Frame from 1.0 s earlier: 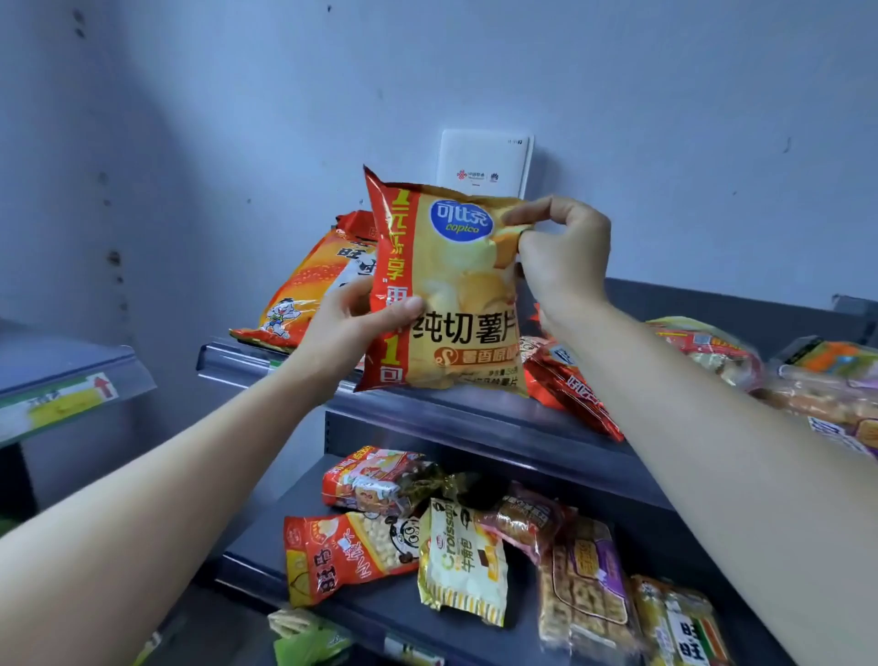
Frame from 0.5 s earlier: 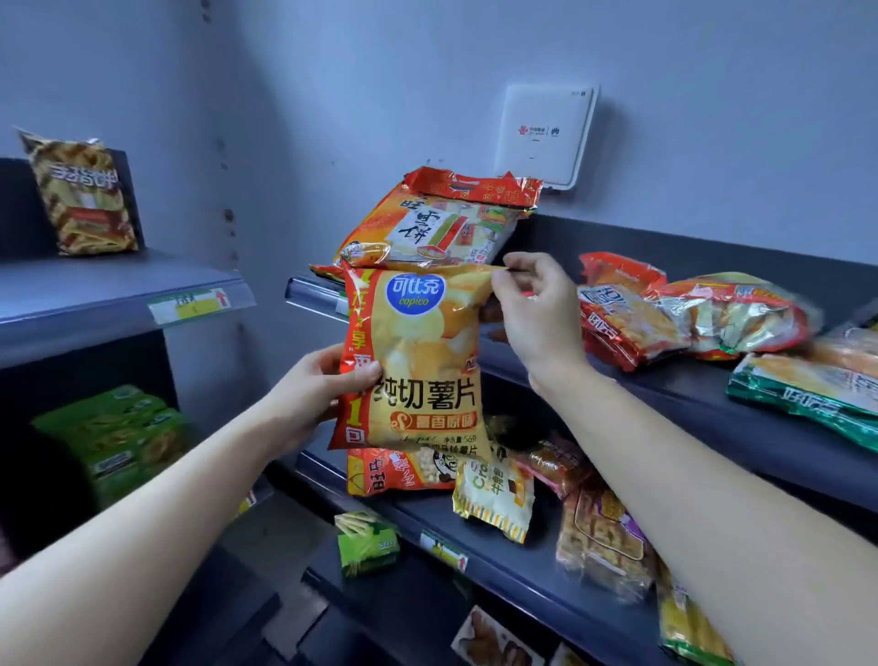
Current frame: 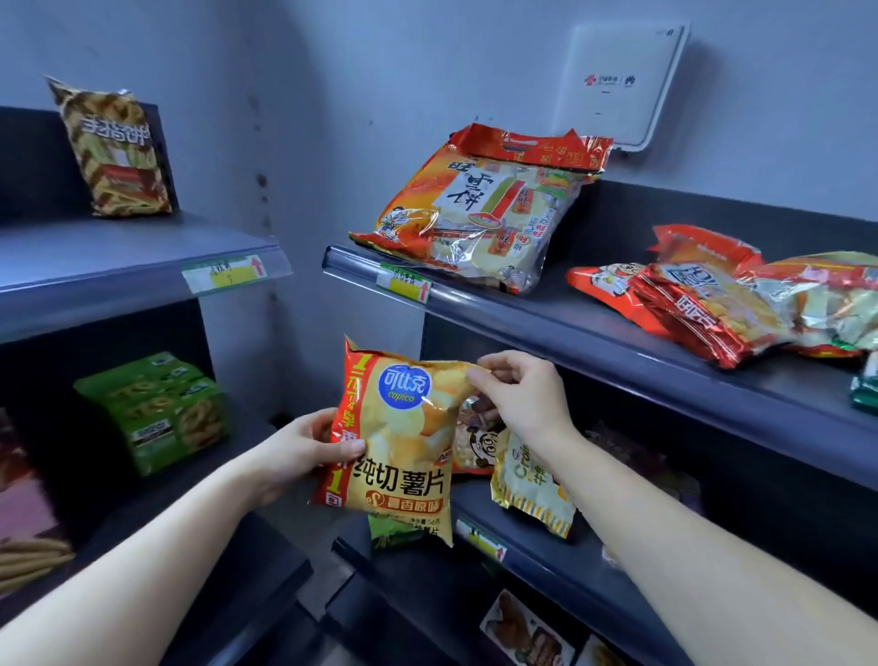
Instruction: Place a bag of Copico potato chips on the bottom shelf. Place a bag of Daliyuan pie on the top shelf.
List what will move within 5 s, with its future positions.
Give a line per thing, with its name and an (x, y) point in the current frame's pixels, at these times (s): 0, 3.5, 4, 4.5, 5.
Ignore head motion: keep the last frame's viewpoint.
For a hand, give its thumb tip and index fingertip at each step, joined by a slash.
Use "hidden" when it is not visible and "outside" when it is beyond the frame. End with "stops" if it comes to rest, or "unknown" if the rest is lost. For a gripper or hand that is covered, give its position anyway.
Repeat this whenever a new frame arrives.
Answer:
yellow Copico potato chip bag: (395, 439) (455, 379) stops
pink Daliyuan pie bag with gold tied top: (479, 412) (504, 423) (509, 520) (675, 588) outside
left hand: (374, 456)/(373, 423) (481, 379)/(476, 378) (491, 433)/(477, 431) (664, 407)/(639, 434) outside
right hand: (464, 369)/(473, 363) (554, 369)/(554, 365) (572, 441)/(564, 437) (845, 479)/(849, 470) outside

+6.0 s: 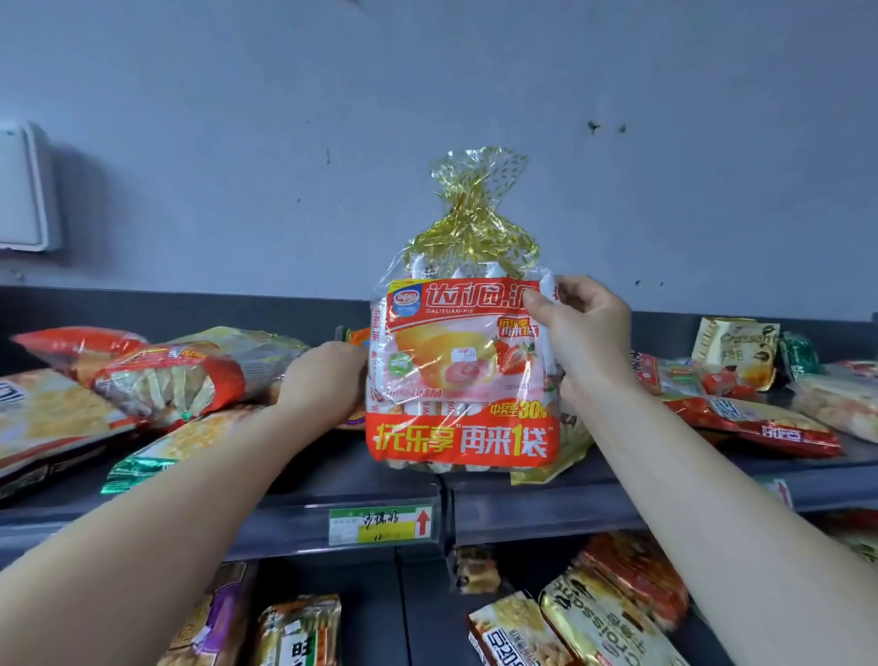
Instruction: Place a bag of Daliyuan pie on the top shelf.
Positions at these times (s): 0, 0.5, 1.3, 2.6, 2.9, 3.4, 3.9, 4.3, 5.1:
pink Daliyuan pie bag with gold tied top: (464, 360) (425, 373) (441, 401) stops
clear sachima pack with purple label: (346, 327) (295, 304) (366, 260) (522, 301) (585, 320) (740, 327) (813, 338) (761, 347) (719, 337)
left hand: (368, 362)/(360, 375) (275, 267)/(275, 282) (357, 197)/(352, 213) (507, 311)/(464, 327) (572, 299)/(514, 296) (756, 314)/(703, 318) (851, 307)/(801, 331) (744, 427)/(743, 404) (744, 426)/(693, 390)
right hand: (526, 287)/(536, 284) (464, 303)/(479, 301) (497, 288)/(474, 315) (679, 312)/(644, 298) (734, 316)/(735, 327) outside outside outside (834, 336)/(824, 332)

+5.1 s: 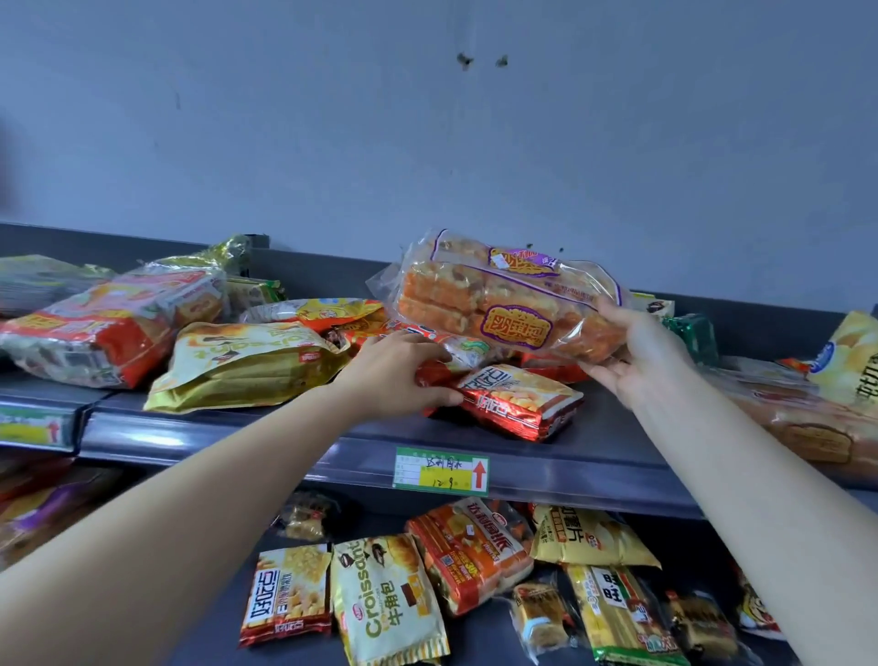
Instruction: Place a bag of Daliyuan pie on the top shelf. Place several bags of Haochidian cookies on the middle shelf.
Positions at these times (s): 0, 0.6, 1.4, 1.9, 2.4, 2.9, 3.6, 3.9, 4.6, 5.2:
pink Daliyuan pie bag with gold tied top: (121, 321) (88, 303) outside outside outside outside (131, 181) (284, 193) (542, 245) (646, 221)
clear sachima pack with purple label: (508, 299) (345, 296) (220, 280) (146, 329) (118, 333) (147, 357) stops
red Haochidian cookie bag: (519, 400) (519, 400) (519, 400) (519, 400) (519, 400) (519, 400) (519, 400) (526, 400) (544, 402) (479, 278)
left hand: (462, 395)/(448, 353) (175, 348)/(153, 318) outside outside outside outside (153, 275)/(162, 253) (252, 259)/(256, 245) (495, 389)/(506, 377) (408, 264)/(417, 271)
right hand: (584, 298)/(601, 296) (402, 290)/(423, 291) (237, 273)/(268, 276) (123, 270)/(179, 288) (7, 332)/(147, 315) (217, 372)/(225, 331) (195, 234)/(242, 221) (344, 240)/(384, 216) (573, 278)/(603, 255) (668, 266)/(693, 238)

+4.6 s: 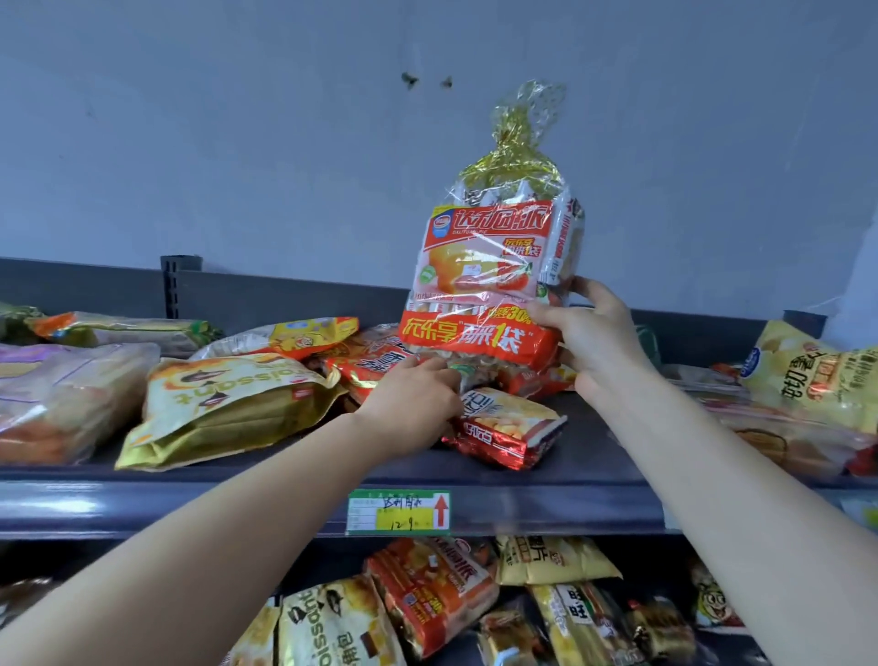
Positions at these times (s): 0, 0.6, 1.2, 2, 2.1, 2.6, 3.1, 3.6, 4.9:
pink Daliyuan pie bag with gold tied top: (494, 266) (590, 241) (528, 380) (527, 404) stops
red Haochidian cookie bag: (502, 426) (430, 299) (419, 292) (447, 324) (446, 326) (465, 346) (595, 473) outside outside
pale yellow croissant bag: (338, 625) (338, 625) (338, 625) (338, 625) (338, 625) (338, 625) (338, 625) (338, 625) (335, 646)
left hand: (452, 415)/(462, 401) (354, 287)/(364, 294) (336, 282)/(347, 293) (367, 301)/(370, 275) (373, 294)/(358, 279) (403, 309)/(387, 283) (511, 398)/(477, 368) (517, 618)/(461, 594) outside
right hand: (525, 298)/(552, 274) (615, 284)/(635, 256) (578, 394)/(570, 384) (505, 344)/(495, 335) (503, 351)/(490, 336) (517, 348)/(526, 343) (636, 462)/(661, 459) outside outside

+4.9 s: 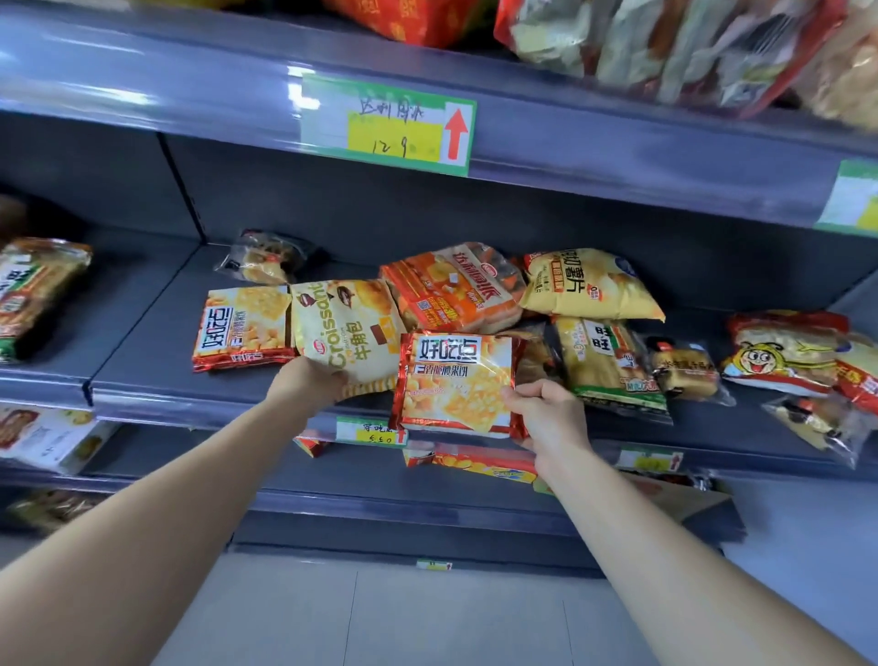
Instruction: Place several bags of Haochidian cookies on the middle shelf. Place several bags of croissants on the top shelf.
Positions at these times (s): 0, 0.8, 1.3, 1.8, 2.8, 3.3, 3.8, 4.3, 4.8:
red Haochidian cookie bag: (460, 383) (379, 371) (370, 360) stops
pale yellow croissant bag: (348, 334) (299, 262) (349, 320) (409, 340) (853, 320) (771, 364) (845, 98) outside outside
left hand: (343, 371)/(327, 379) (226, 242)/(222, 244) (269, 264)/(260, 272) (328, 265)/(324, 270) outside outside/(763, 439) outside outside outside
right hand: (499, 389)/(509, 394) (421, 380)/(426, 378) (440, 323)/(435, 324) (495, 348)/(509, 352) outside outside outside outside outside

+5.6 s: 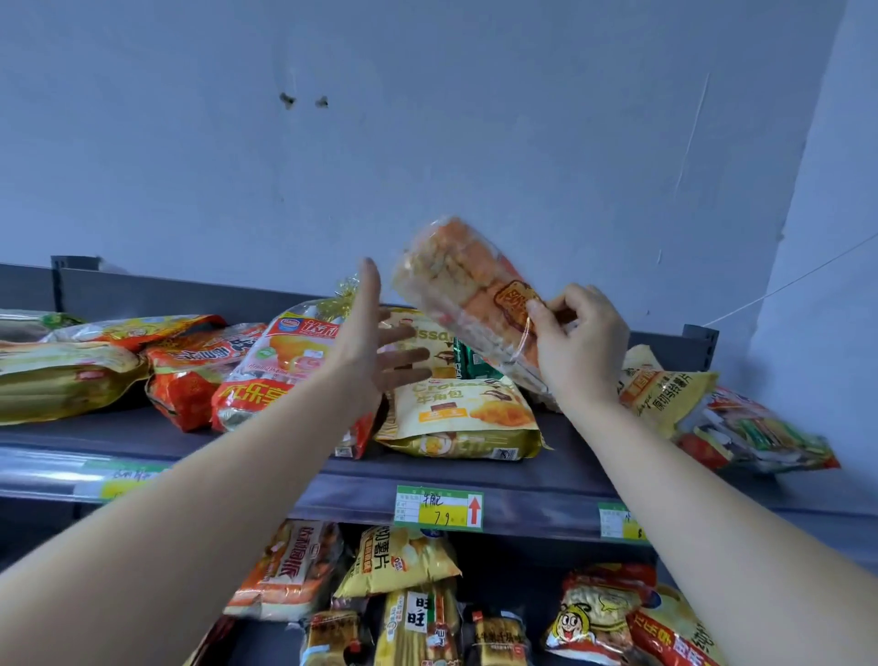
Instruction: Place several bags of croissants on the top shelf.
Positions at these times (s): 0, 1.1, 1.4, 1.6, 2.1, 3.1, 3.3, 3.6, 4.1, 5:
clear sachima pack with red label: (480, 302) outside outside outside outside outside outside outside outside hidden
pale yellow croissant bag: (66, 380) (66, 380) (66, 380) (66, 380) (66, 380) (60, 390) (44, 371) (39, 331) (103, 377) (469, 385)
left hand: (374, 260)/(410, 314) outside outside outside outside outside outside outside outside (440, 373)/(413, 311)
right hand: (534, 299)/(548, 323) (157, 352)/(172, 335) (4, 322)/(20, 311) outside outside (87, 356)/(106, 372) (53, 326)/(38, 342) (2, 293)/outside (28, 278)/(64, 259) (496, 346)/(535, 351)

